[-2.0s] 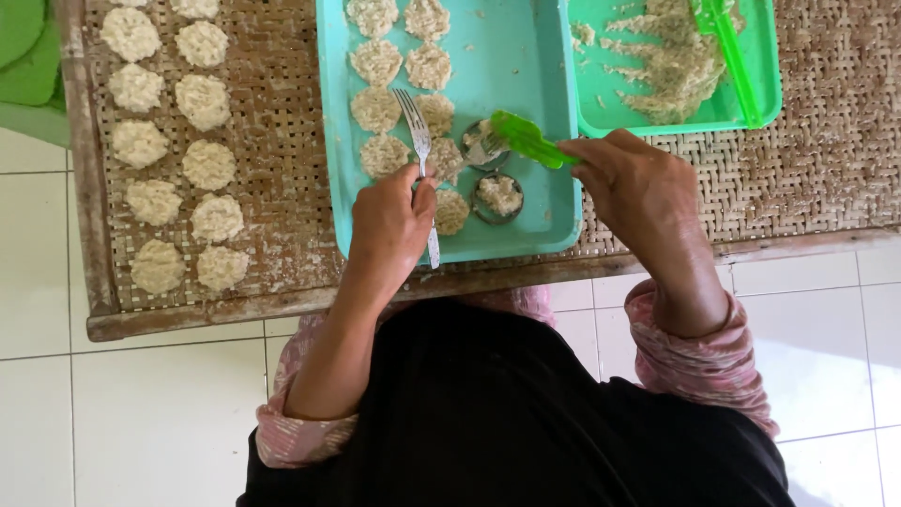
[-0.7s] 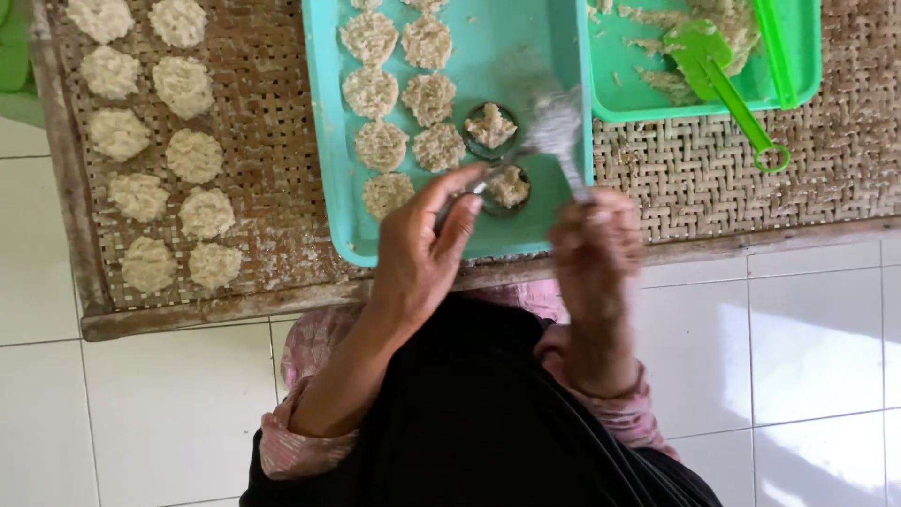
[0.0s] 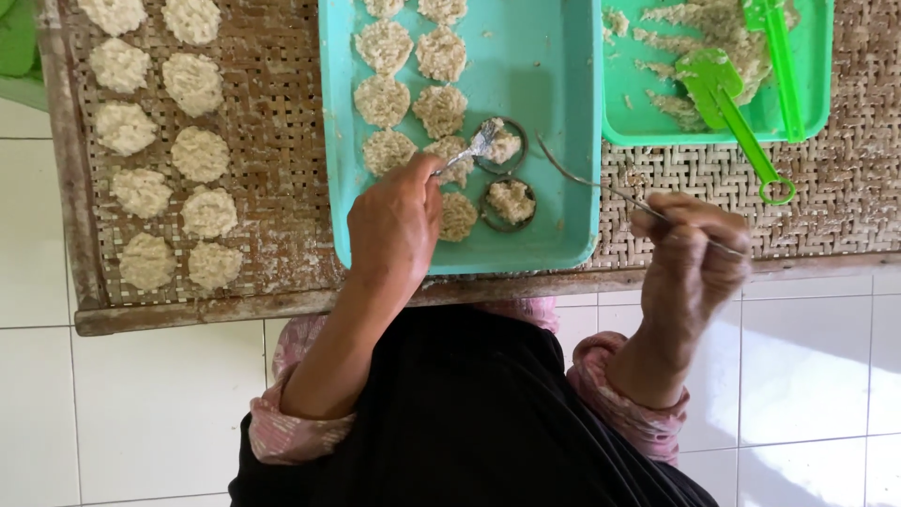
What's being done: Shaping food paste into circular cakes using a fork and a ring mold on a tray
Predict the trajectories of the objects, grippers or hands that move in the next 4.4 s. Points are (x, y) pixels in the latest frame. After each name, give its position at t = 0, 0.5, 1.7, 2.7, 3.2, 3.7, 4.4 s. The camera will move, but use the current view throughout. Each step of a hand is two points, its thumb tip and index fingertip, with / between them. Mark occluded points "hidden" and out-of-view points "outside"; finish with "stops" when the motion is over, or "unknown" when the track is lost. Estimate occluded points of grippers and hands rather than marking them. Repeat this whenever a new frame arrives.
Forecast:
metal fork with patterned handle: (633, 201) (569, 167) (571, 167) (559, 163) (586, 167) (587, 169) (576, 154)
metal fork: (441, 169) (405, 175) (426, 191) (398, 175) (427, 187) (427, 183) (430, 175)
left hand: (428, 182)/(438, 164) (394, 190)/(402, 168) (419, 204)/(429, 185) (394, 188)/(402, 166) (419, 201)/(431, 183) (421, 194)/(434, 176) (426, 186)/(436, 167)
right hand: (692, 230)/(678, 221) (595, 183)/(585, 178) (594, 177)/(582, 177) (588, 169)/(575, 172) (621, 171)/(609, 174) (617, 177)/(604, 176) (610, 149)/(600, 148)

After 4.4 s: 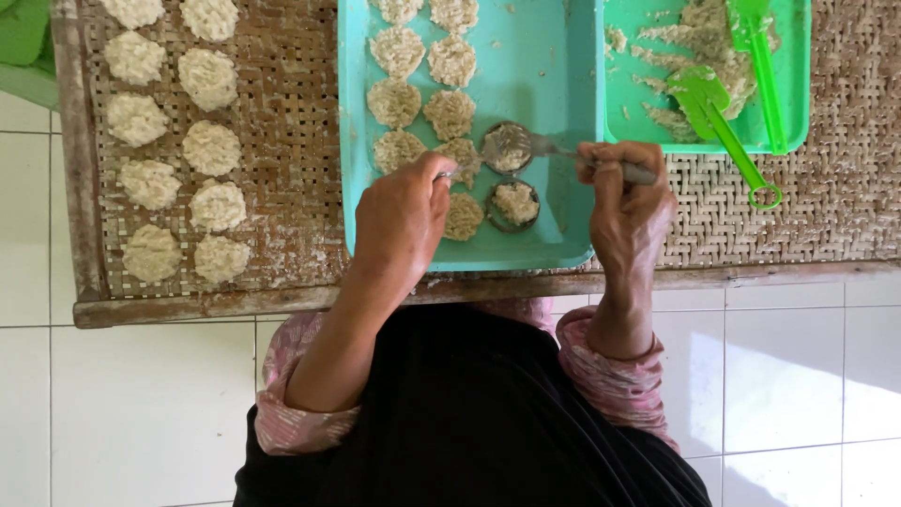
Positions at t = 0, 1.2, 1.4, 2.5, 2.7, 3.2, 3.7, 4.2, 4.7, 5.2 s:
metal fork with patterned handle: (583, 158) (587, 162) (591, 176) (600, 221) (592, 208) (591, 217) (587, 209) (587, 218) (585, 203) (578, 205)
metal fork: (443, 175) (427, 185) (450, 189) (446, 243) (441, 243) (440, 235) (432, 223) (430, 225) (445, 238) (451, 228)
left hand: (440, 185)/(449, 167) (429, 194)/(436, 176) (448, 200)/(456, 184) (437, 253)/(451, 240) (433, 255)/(447, 242) (431, 247)/(441, 234) (420, 238)/(430, 222) (419, 240)/(429, 225) (437, 249)/(448, 236) (441, 243)/(451, 228)
right hand: (614, 154)/(606, 153) (619, 168)/(610, 165) (625, 176)/(611, 176) (633, 219)/(624, 218) (625, 209)/(617, 211) (620, 217)/(611, 217) (618, 211)/(611, 207) (617, 213)/(610, 208) (616, 199)/(605, 197) (605, 208)/(594, 211)

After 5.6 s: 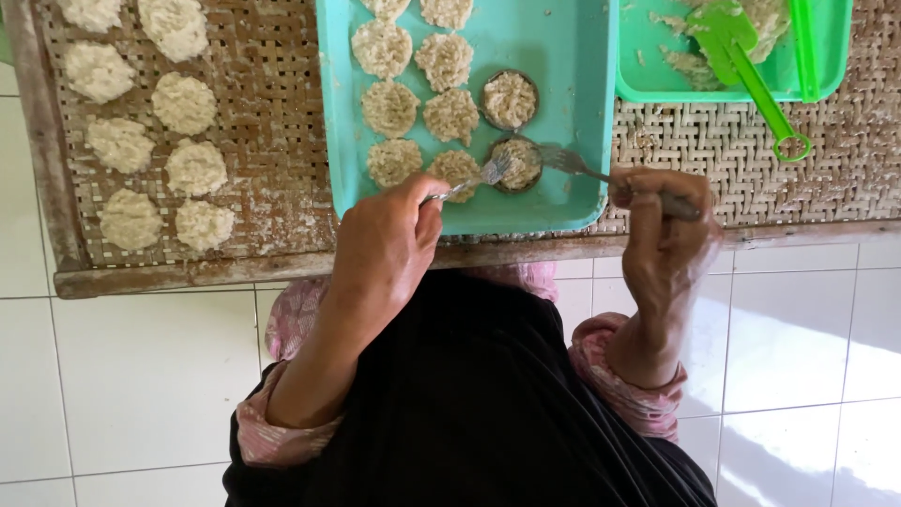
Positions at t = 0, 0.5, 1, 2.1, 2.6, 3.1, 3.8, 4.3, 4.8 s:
metal fork with patterned handle: (615, 182) (616, 186) (616, 189) (594, 108) (589, 138) (576, 166) (613, 183) (614, 199) (613, 188)
metal fork: (443, 194) (440, 208) (433, 207) (411, 145) (436, 158) (435, 168) (438, 182) (443, 197) (457, 191)
left hand: (434, 210)/(446, 193) (429, 220)/(440, 208) (425, 218)/(434, 206) (405, 162)/(411, 145) (423, 178)/(431, 161) (425, 184)/(435, 170) (432, 197)/(434, 180) (432, 209)/(443, 200) (448, 203)/(454, 192)
right hand: (647, 180)/(640, 180) (649, 185)/(642, 180) (650, 182)/(643, 179) (632, 104)/(617, 103) (624, 149)/(603, 154) (592, 182)/(580, 185) (643, 180)/(642, 176) (637, 191)/(630, 185) (643, 185)/(635, 182)

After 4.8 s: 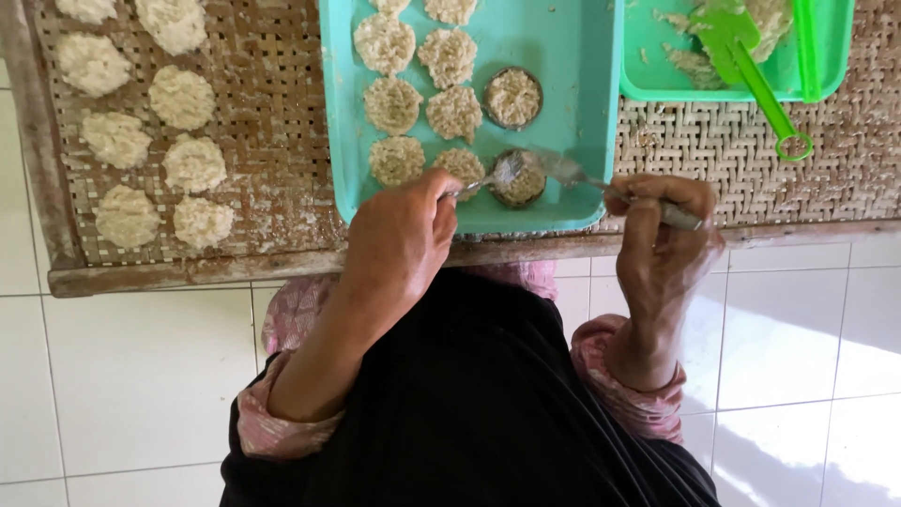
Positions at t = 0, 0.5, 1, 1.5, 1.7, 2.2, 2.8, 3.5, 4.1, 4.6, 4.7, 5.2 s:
metal fork with patterned handle: (619, 193) (610, 193) (590, 192) (633, 201) (656, 183) (581, 109) (578, 136) (621, 139) (623, 135) (608, 136) (606, 143) (646, 136)
metal fork: (458, 193) (438, 213) (426, 202) (435, 204) (435, 199) (431, 198) (431, 197) (455, 144) (440, 156) (440, 172) (436, 164) (451, 174)
metal ring mold: (512, 97) (512, 97) (512, 97) (512, 97) (512, 97) (512, 97) (524, 117) stops
left hand: (448, 205)/(455, 193) (428, 225)/(437, 211) (418, 216)/(429, 199) (425, 220)/(426, 206) (425, 219)/(429, 202) (418, 215)/(427, 199) (421, 210)/(430, 195) (449, 160)/(459, 138) (431, 170)/(439, 153) (428, 187)/(438, 168) (424, 181)/(430, 162) (440, 190)/(441, 176)
right hand: (650, 191)/(642, 188) (639, 194)/(632, 193) (631, 187)/(621, 183) (673, 200)/(668, 191) (683, 180)/(678, 178) (588, 131)/(572, 138) (587, 160)/(572, 166) (655, 145)/(647, 139) (660, 132)/(651, 127) (645, 127)/(635, 124) (651, 138)/(642, 134) (688, 133)/(690, 124)

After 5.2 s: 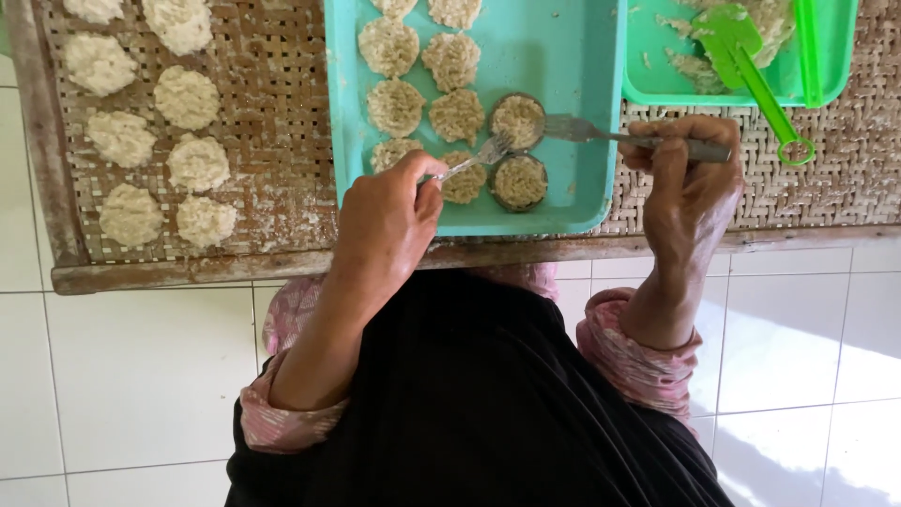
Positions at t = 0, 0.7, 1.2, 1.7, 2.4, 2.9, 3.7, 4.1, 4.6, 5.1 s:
metal fork with patterned handle: (631, 138) (649, 121) (462, 199) (364, 173) (368, 179) (366, 181) (362, 179) (363, 175) (371, 173) (372, 169)
metal fork: (446, 173) (436, 171) (505, 144) (407, 125) (419, 138) (419, 143) (414, 143) (415, 139) (426, 138) (437, 122)
metal ring mold: (517, 182) (517, 182) (517, 182) (517, 182) (517, 182) (516, 182) (522, 185) (523, 183) (531, 177) (550, 45)
left hand: (435, 189)/(437, 176) (426, 191)/(430, 165) (472, 155)/(495, 187) (372, 155)/(412, 144) (382, 164)/(418, 157) (384, 165)/(416, 173) (386, 158)/(410, 204) (386, 156)/(405, 209) (393, 157)/(415, 200) (398, 161)/(412, 209)
right hand: (670, 134)/(672, 126) (685, 127)/(681, 126) (485, 236)/(483, 212) (590, 180)/(582, 101) (567, 184)/(564, 104) (568, 183)/(563, 104) (565, 177)/(571, 100) (546, 176)/(563, 102) (560, 156)/(560, 99) (579, 14)/outside

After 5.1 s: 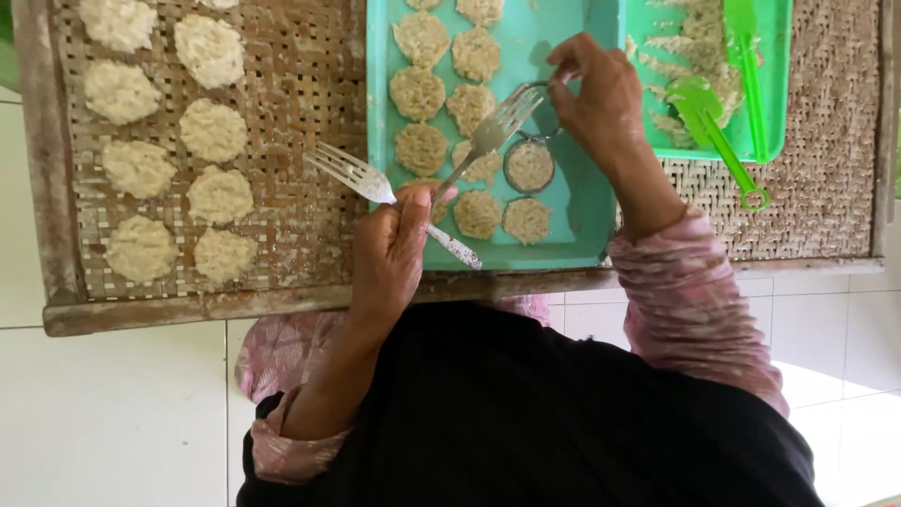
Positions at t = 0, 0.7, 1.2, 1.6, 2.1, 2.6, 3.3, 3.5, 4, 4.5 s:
green plastic spatula: (718, 141) (718, 141) (718, 141) (718, 141) (718, 141) (718, 141) (718, 141) (718, 141) (741, 120) (805, 128)
metal fork with patterned handle: (398, 207) (402, 202) (402, 202) (398, 206) (400, 206) (401, 205) (407, 193) (410, 187) stops
metal fork: (460, 168) (463, 165) (462, 166) (457, 172) (460, 170) (461, 168) (466, 154) stops
metal ring mold: (528, 166) (528, 166) (528, 166) (528, 166) (534, 168) (541, 163) (554, 31) (551, 35) (566, 32) (566, 32)
left hand: (425, 200)/(432, 246) (427, 195)/(426, 244) (435, 184)/(438, 245) (427, 182)/(432, 248) (429, 181)/(430, 246) (428, 181)/(434, 249) (433, 185)/(458, 182) (435, 179)/(458, 178) (436, 178)/(460, 173) (436, 174)/(452, 221)
right hand: (564, 86)/(560, 64) (572, 83)/(551, 61) (513, 180)/(538, 107) (513, 182)/(539, 108) (528, 179)/(536, 113) (562, 150)/(551, 133) (580, 18)/(571, 2) (571, 19)/(570, 9) (751, 125)/(774, 114) (820, 155)/(822, 134)

